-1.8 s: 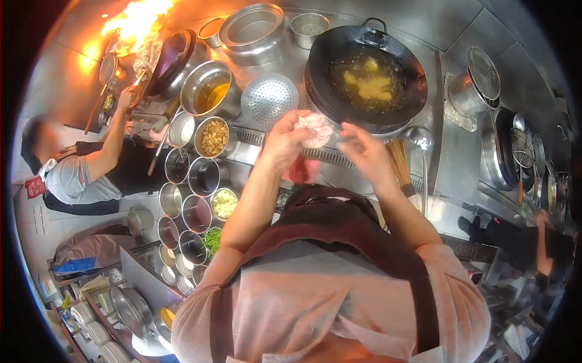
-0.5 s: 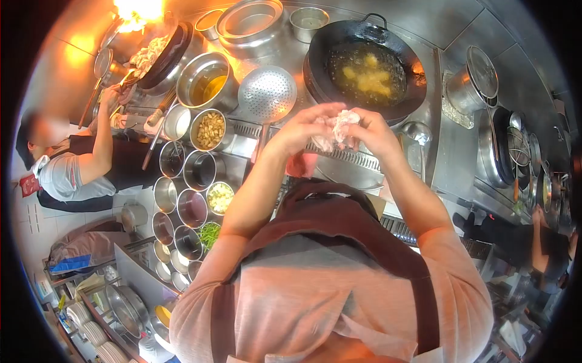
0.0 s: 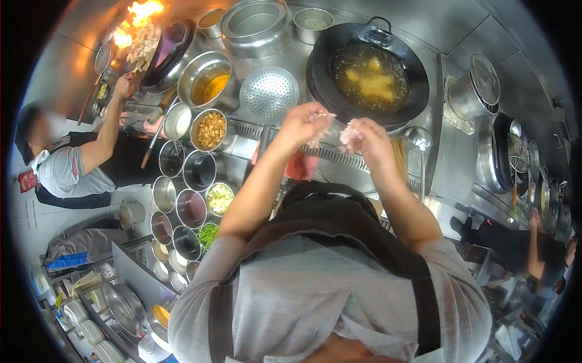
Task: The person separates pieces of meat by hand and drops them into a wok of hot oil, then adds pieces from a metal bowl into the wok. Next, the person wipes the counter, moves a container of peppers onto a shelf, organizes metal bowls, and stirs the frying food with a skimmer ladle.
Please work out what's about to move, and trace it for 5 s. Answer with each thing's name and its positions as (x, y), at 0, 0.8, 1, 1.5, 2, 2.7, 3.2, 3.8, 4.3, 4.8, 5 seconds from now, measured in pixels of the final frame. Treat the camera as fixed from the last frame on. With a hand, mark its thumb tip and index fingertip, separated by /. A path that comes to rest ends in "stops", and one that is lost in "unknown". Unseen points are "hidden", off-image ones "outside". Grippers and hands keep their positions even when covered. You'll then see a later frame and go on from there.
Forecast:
clump of raw meat pieces: (318, 130) (317, 138) (302, 144) (293, 157) (285, 155) (293, 154) (329, 146) (333, 143) (326, 140) (339, 136) (337, 134)
left hand: (332, 120)/(329, 119) (329, 130)/(330, 121) (309, 128)/(309, 124) (296, 136)/(297, 134) (283, 135)/(285, 133) (288, 156)/(291, 138) (329, 145)/(336, 128) (333, 142)/(337, 125) (325, 133)/(327, 123) (335, 137)/(338, 125) (334, 130)/(336, 118)
right hand: (356, 118)/(351, 127) (382, 128)/(383, 137) (421, 123)/(418, 142) (404, 102)/(407, 100) (455, 110)/(456, 103) (345, 147)/(344, 147) (346, 139)/(339, 135) (343, 139)/(339, 137) (337, 136)/(330, 136) (346, 134)/(344, 133) (347, 137)/(344, 137)

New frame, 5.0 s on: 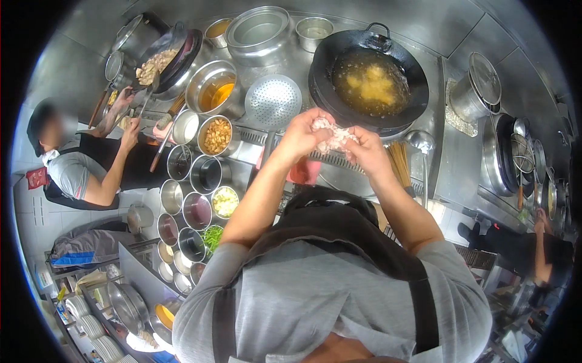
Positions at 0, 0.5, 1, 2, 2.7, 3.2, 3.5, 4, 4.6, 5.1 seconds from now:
clump of raw meat pieces: (334, 136) (334, 139) (342, 134) (311, 121) (295, 141) (294, 146) (287, 150) (302, 133) (320, 134) (298, 123)
left hand: (330, 132)/(332, 121) (327, 134)/(335, 121) (346, 132)/(346, 131) (317, 120)/(316, 115) (304, 129)/(303, 125) (301, 131)/(299, 128) (293, 136)/(291, 132) (296, 130)/(303, 114) (310, 131)/(318, 108) (288, 122)/(290, 102)
right hand: (343, 138)/(341, 138) (357, 134)/(354, 134) (358, 120)/(354, 121) (361, 138)/(358, 142) (417, 115)/(418, 132) (386, 108)/(387, 100) (378, 105)/(378, 100) (366, 142)/(367, 126) (343, 130)/(339, 128) (368, 127)/(368, 136)

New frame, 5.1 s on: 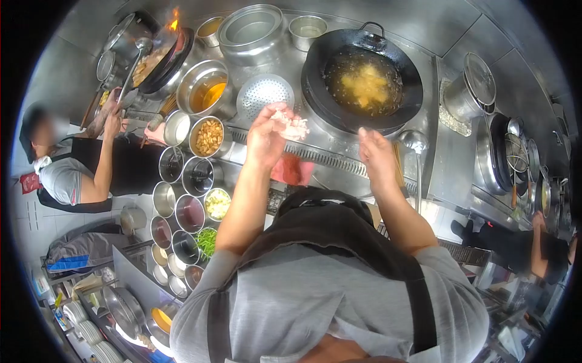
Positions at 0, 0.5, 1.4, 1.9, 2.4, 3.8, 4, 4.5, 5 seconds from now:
clump of raw meat pieces: (291, 126) (279, 142) (324, 130) (293, 123) (301, 138) (322, 134) (325, 134) (326, 131) (330, 133)
left hand: (281, 124)/(283, 104) (270, 139)/(270, 124) (321, 135)/(322, 113) (298, 122)/(299, 110) (303, 137)/(303, 126) (316, 135)/(319, 124) (320, 135)/(322, 125) (321, 132)/(321, 125) (324, 135)/(324, 130)
right hand: (362, 129)/(362, 138) (372, 109)/(370, 105) (330, 140)/(331, 124) (345, 123)/(339, 121) (373, 114)/(374, 128) (327, 146)/(330, 127) (325, 144)/(329, 123) (337, 127)/(337, 118) (331, 138)/(331, 133)

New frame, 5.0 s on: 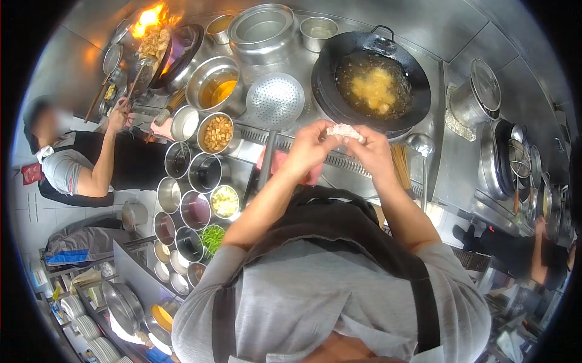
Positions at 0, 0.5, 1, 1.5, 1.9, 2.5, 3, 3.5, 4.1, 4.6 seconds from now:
clump of raw meat pieces: (345, 132) (342, 131) (338, 122) (335, 130) (304, 118) (310, 143) (303, 152) (306, 143) (363, 138) (357, 152)
left hand: (338, 134)/(338, 129) (334, 125)/(334, 119) (330, 119)/(334, 111) (327, 123)/(337, 119) (318, 115)/(317, 112) (312, 118)/(309, 131) (307, 132)/(304, 140) (305, 141)/(304, 127) (359, 135)/(359, 125) (355, 149)/(354, 140)
right hand: (346, 137)/(345, 133) (349, 137)/(345, 136) (346, 135)/(351, 129) (347, 135)/(349, 135) (360, 146)/(367, 148) (402, 131)/(399, 151) (405, 112)/(405, 107) (436, 94)/(436, 86) (368, 148)/(367, 132) (374, 131)/(357, 134)

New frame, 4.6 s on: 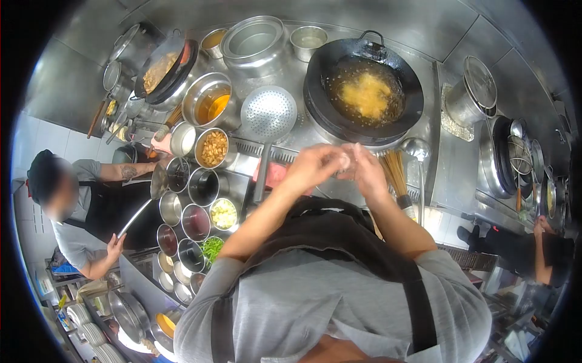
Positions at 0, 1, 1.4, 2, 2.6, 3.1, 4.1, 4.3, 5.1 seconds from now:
clump of raw meat pieces: (344, 162) (351, 109) hidden hidden hidden hidden hidden hidden hidden
small metal bowl: hidden hidden hidden hidden outside outside outside outside (283, 316)
pale yellow food chunks: hidden hidden hidden hidden outside outside outside outside (278, 307)
left hand: (341, 160)/(341, 151) (291, 168)/(292, 160) (313, 184)/(313, 176) (310, 289)/(304, 282) outside outside outside outside (279, 334)/(273, 327)
right hand: (359, 141)/(344, 145) (385, 90)/(386, 80) (411, 176)/(408, 167) (351, 241)/(345, 236) (285, 334)/(282, 330) (284, 356)/(281, 352) (286, 339)/(285, 334) (287, 343)/(286, 338) (366, 262)/(369, 258)

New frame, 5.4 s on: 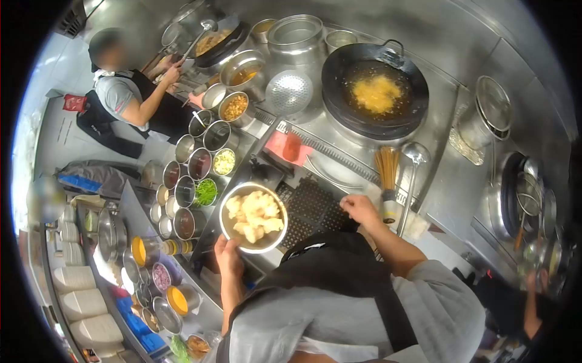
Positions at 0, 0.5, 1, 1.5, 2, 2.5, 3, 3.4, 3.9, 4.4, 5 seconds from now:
small metal bowl: (254, 217) (297, 94) (344, 46) (362, 44) (331, 23) (268, 50) (284, 24) (286, 28) (281, 73) (280, 96) (287, 100)
pale yellow food chunks: (255, 215) (295, 99) (348, 53) (363, 69) (371, 72) stops
left hand: (237, 237)/(237, 227) (269, 98)/(271, 100) (333, 41)/(330, 43) (358, 42)/(357, 41) (318, 24)/(314, 25) (258, 50)/(256, 53) (282, 29)/(281, 29) (278, 36)/(281, 37) (271, 79)/(273, 80) (269, 105)/(266, 109) (287, 103)/(291, 103)
right hand: (342, 202)/(344, 202) (383, 178)/(383, 177) (386, 215)/(385, 218) (368, 235)/(369, 237) (377, 245)/(377, 244) (367, 214)/(370, 216) (362, 209)/(363, 214) (356, 194)/(358, 199) (335, 149)/(338, 147) (314, 148)/(316, 146) (289, 96)/(291, 95)

